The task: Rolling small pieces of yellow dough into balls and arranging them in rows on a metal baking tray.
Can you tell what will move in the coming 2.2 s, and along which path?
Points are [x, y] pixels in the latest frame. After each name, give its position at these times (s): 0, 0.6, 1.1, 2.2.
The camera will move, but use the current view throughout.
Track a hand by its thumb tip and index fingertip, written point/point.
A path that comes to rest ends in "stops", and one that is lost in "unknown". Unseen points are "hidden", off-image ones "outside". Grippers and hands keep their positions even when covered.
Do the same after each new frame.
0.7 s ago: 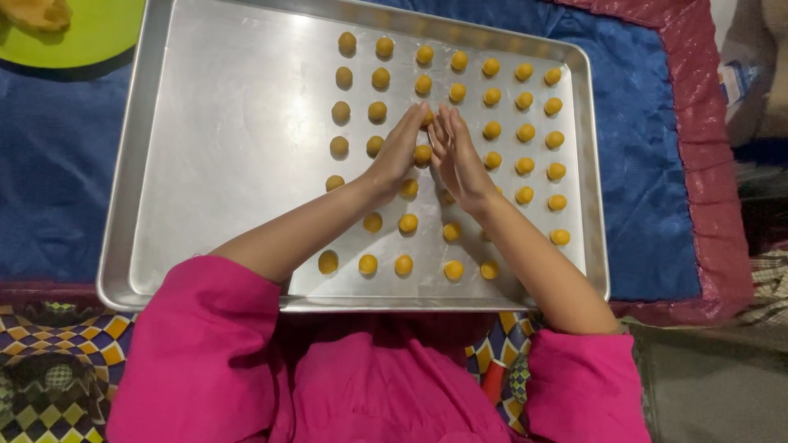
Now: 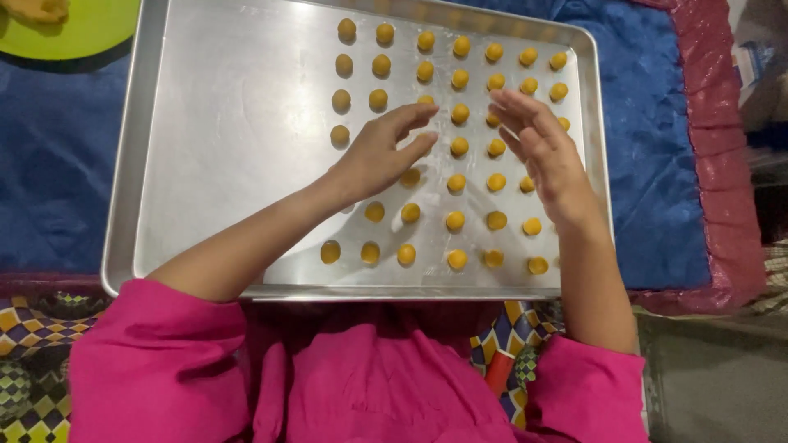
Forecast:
left hand: [431, 134]/[433, 108] [417, 148]/[419, 137] [398, 192]/[410, 176] [392, 232]/[413, 209]
right hand: [528, 127]/[507, 86] [478, 146]/[480, 105] [465, 162]/[462, 134] [465, 172]/[467, 122]

